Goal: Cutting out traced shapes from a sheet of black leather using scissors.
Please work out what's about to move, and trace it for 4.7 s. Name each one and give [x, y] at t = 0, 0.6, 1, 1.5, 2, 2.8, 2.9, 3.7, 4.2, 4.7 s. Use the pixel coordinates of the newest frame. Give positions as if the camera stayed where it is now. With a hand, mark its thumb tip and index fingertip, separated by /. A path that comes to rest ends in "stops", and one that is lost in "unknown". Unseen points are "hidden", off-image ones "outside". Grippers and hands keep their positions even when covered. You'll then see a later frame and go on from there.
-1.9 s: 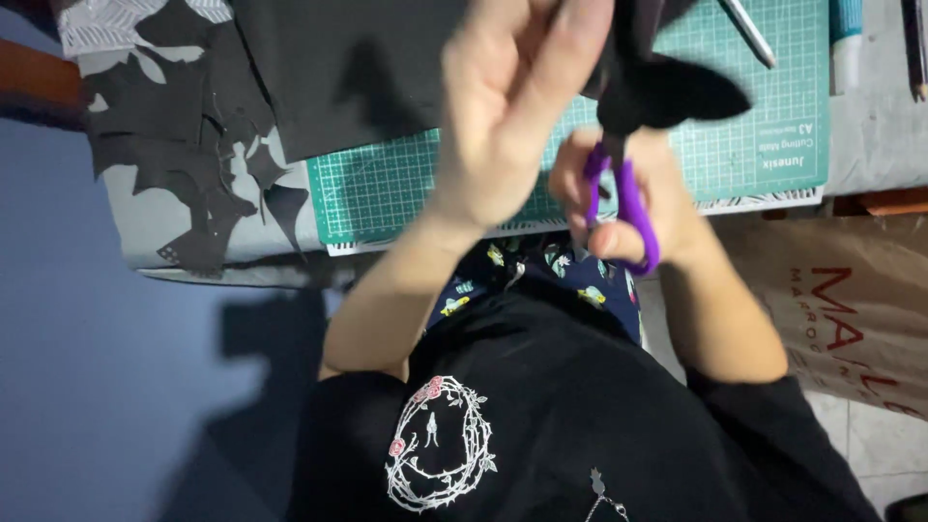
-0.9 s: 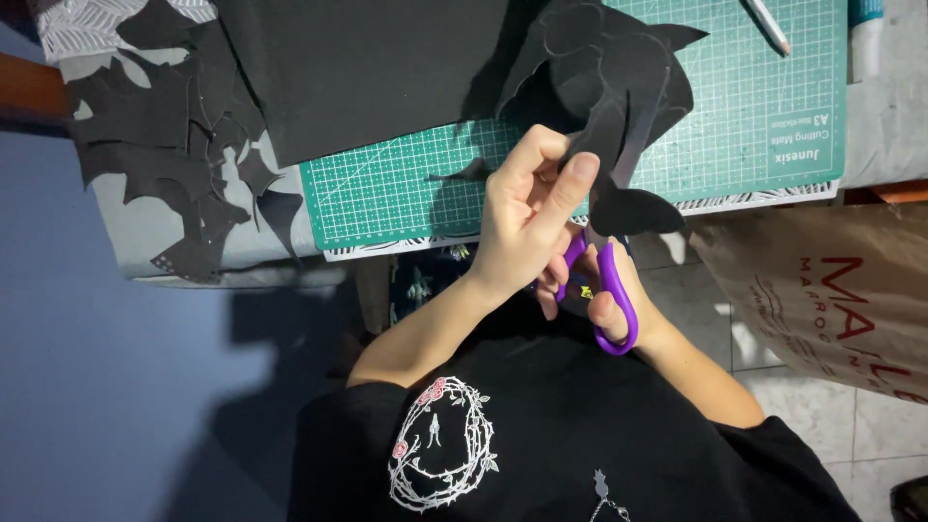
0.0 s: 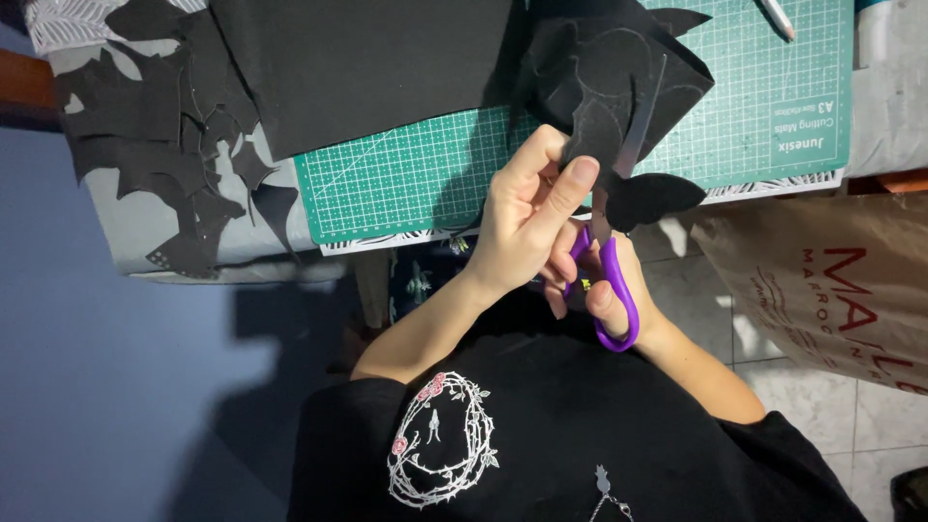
purple-handled scissors: [602, 220] [603, 226] [617, 212] [611, 213] [628, 194] [632, 191] [630, 189] [638, 191] [483, 112] [643, 109]
black leather sheet with traced outlines: [621, 70] [615, 72] [618, 73] [620, 76] [627, 76] [639, 70] [640, 72] [632, 72] [433, 50] [433, 50]
two-lobed black leather cutout: [612, 174] [608, 175] [608, 179] [601, 185] [601, 192] [601, 194] [597, 195] [583, 187] [338, 72] [544, 188]
left hand: [583, 166]/[590, 181] [576, 161]/[584, 175] [588, 166]/[588, 186] [583, 153]/[592, 177] [593, 150]/[596, 184] [604, 151]/[596, 177] [599, 150]/[595, 175] [583, 141]/[579, 175] [326, 84]/[346, 48] [552, 207]/[535, 190]
right hand: [608, 288]/[561, 280] [599, 297]/[572, 285] [612, 295]/[585, 274] [583, 301]/[584, 281] [607, 291]/[598, 275] [622, 290]/[606, 272] [622, 287]/[598, 267] [616, 287]/[656, 273] [497, 209]/[534, 198] [582, 199]/[580, 176]

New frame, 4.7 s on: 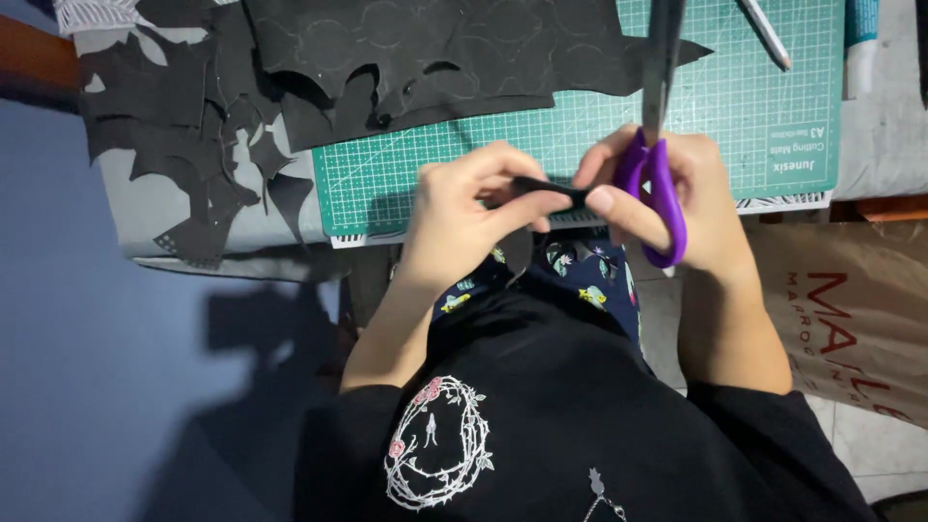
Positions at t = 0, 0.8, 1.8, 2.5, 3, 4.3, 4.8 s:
purple-handled scissors: [654, 116] [750, 103] [642, 192] [649, 207] [661, 202] [697, 211] [684, 206]
two-lobed black leather cutout: [554, 190] [597, 115] [598, 116] [594, 113] [613, 113] [622, 106] [628, 118]
left hand: [562, 209]/[546, 191] [626, 198]/[619, 143] [639, 146]/[619, 162] [641, 152]/[623, 144] [652, 154]/[615, 159] [657, 150]/[621, 155] [649, 149]/[602, 170]
right hand: [591, 202]/[589, 180] [660, 147]/[662, 142] [595, 279]/[576, 216] [593, 291]/[607, 271] [612, 300]/[613, 253] [668, 317]/[709, 280] [658, 312]/[682, 277]

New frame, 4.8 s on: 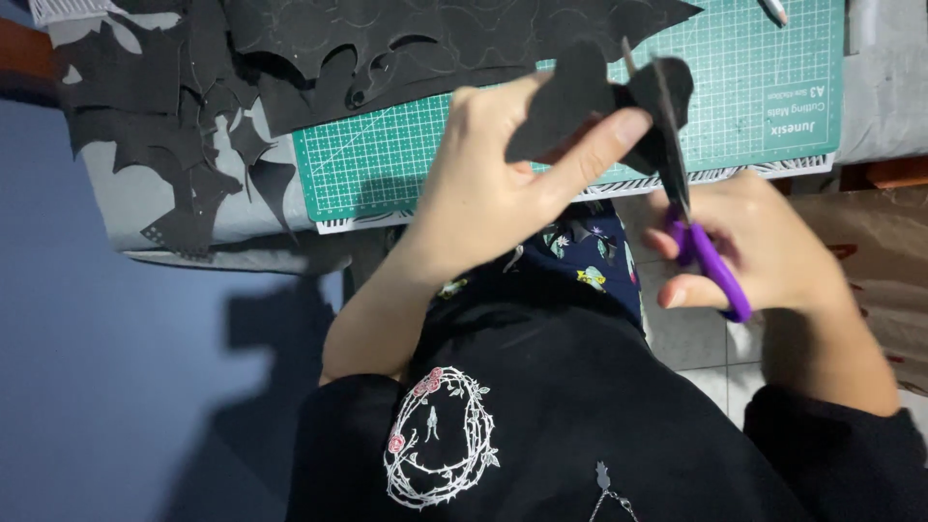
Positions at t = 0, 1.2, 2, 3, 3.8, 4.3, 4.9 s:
purple-handled scissors: [679, 191] [660, 200] [694, 212] [683, 198] [657, 189] [671, 198] [693, 212]
two-lobed black leather cutout: [609, 101] [609, 130] [609, 134] [628, 148] [632, 152] stops
left hand: [631, 135]/[585, 158] [638, 154]/[621, 150] [627, 161]/[616, 151] [661, 154]/[662, 141] [658, 150]/[652, 143] [666, 152]/[661, 145] [675, 152]/[662, 156]
right hand: [652, 303]/[678, 265] [626, 302]/[623, 268] [663, 323]/[701, 286] [648, 305]/[653, 266] [636, 292]/[579, 218] [635, 294]/[622, 264] [647, 314]/[668, 294]

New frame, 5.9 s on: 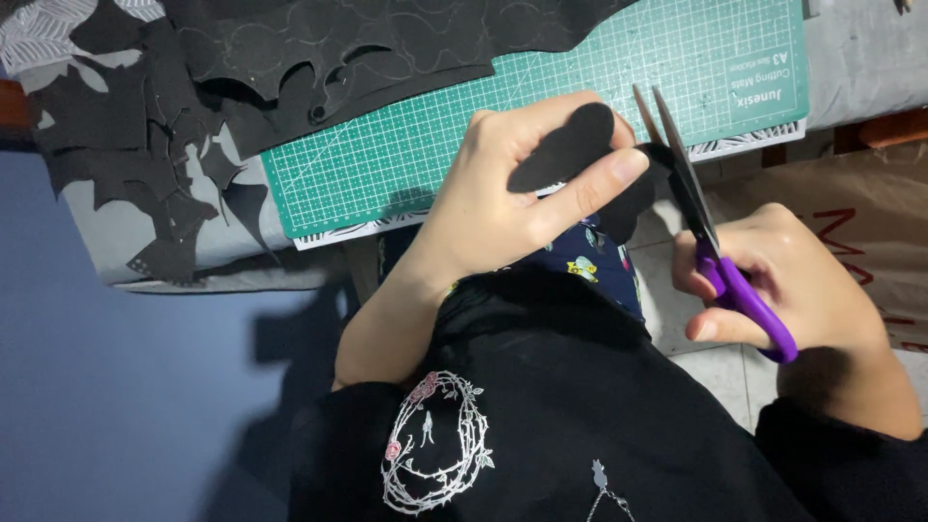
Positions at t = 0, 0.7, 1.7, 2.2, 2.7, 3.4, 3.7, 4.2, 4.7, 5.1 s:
purple-handled scissors: [702, 229] [725, 260] [727, 186] [698, 179] [721, 155] [723, 160] [727, 140] [757, 12] [779, 23] [603, 230]
black leather sheet with traced outlines: [392, 36] [392, 36] [392, 36] [392, 36] [392, 36] [428, 9] outside [539, 31] [523, 14] [484, 10]
two-lobed black leather cutout: [597, 157] [614, 184] hidden hidden hidden hidden hidden hidden hidden hidden
left hand: [637, 168]/[626, 167] [654, 205]/[640, 198] outside unknown
right hand: [674, 341]/[722, 313] [714, 372]/[775, 341] [667, 261]/[695, 252] [638, 252]/[663, 246] [658, 225]/[678, 222] [656, 232]/[679, 227] [652, 212]/[672, 207] [624, 92]/[676, 94] [633, 91]/[689, 94] [581, 318]/[577, 286]

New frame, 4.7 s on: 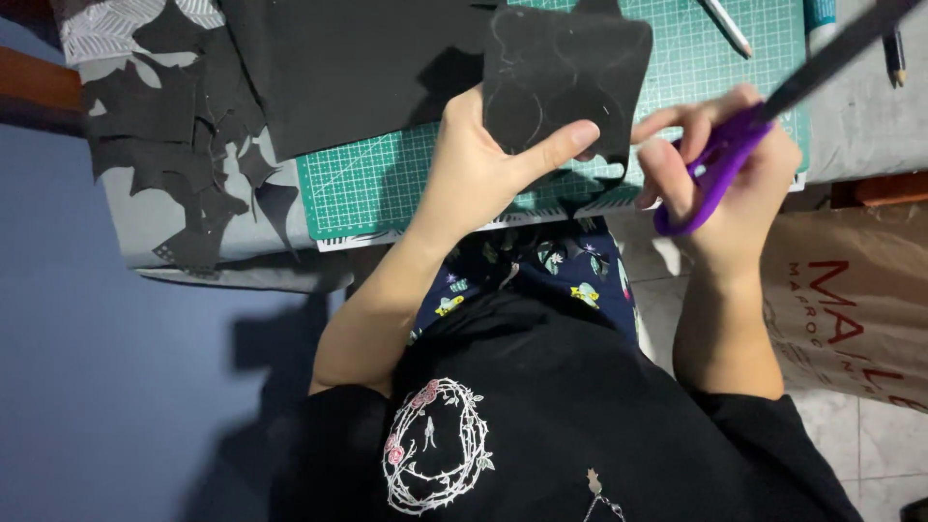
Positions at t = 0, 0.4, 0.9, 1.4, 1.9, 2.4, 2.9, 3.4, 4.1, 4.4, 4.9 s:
purple-handled scissors: [780, 99] [610, 269] [606, 223] [607, 223] [616, 216] [622, 217] [630, 216] [638, 218] [640, 218] [639, 215] [647, 213]
black leather sheet with traced outlines: [563, 84] [529, 79] [529, 96] [527, 97] [539, 102] [540, 105] [560, 106] [558, 111] [566, 114] [570, 115] [579, 120]
left hand: [589, 138]/[573, 109] [567, 140]/[553, 119] [575, 156]/[552, 138] [575, 158]/[556, 143] [582, 169]/[560, 155] [581, 177]/[556, 148] [585, 189]/[562, 154] [579, 190]/[561, 145] [582, 183]/[551, 135] [582, 188]/[558, 120] [585, 196]/[567, 112]
right hand: [645, 145]/[697, 152] [587, 351]/[581, 319] [561, 294]/[576, 279] [559, 293]/[581, 283] [570, 297]/[585, 272] [578, 301]/[598, 283] [601, 314]/[608, 276] [607, 316]/[627, 286] [621, 320]/[652, 290] [622, 314]/[647, 282] [644, 315]/[664, 274]

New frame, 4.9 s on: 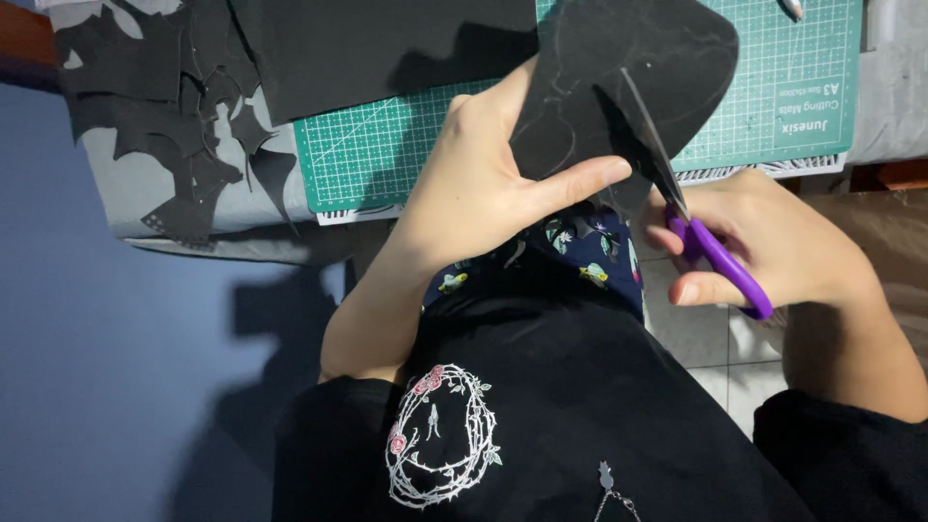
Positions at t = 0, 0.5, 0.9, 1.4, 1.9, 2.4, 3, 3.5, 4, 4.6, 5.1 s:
purple-handled scissors: [673, 196] [675, 195] [679, 197] [678, 197] [643, 208] [656, 210] [654, 208] [651, 205] [651, 203] [674, 181] [666, 179]
black leather sheet with traced outlines: [621, 87] [623, 88] [622, 89] [625, 91] [627, 102] [630, 104] [625, 92] [621, 90] [622, 80] [591, 105] [585, 105]
left hand: [614, 175]/[601, 78] [611, 177]/[604, 61] [611, 183]/[606, 69] [602, 141]/[614, 56] [603, 188]/[572, 55] [593, 145]/[584, 29] [592, 170]/[575, 60] [590, 173]/[571, 66] [628, 120]/[565, 123] [625, 167]/[608, 153] [617, 165]/[598, 139]
right hand: [664, 305]/[685, 262] [669, 304]/[706, 262] [679, 307]/[721, 267] [673, 297]/[711, 268] [597, 287]/[597, 258] [600, 293]/[612, 278] [597, 282]/[602, 265] [595, 279]/[602, 276] [596, 272]/[598, 254] [579, 262]/[574, 271] [585, 264]/[582, 237]

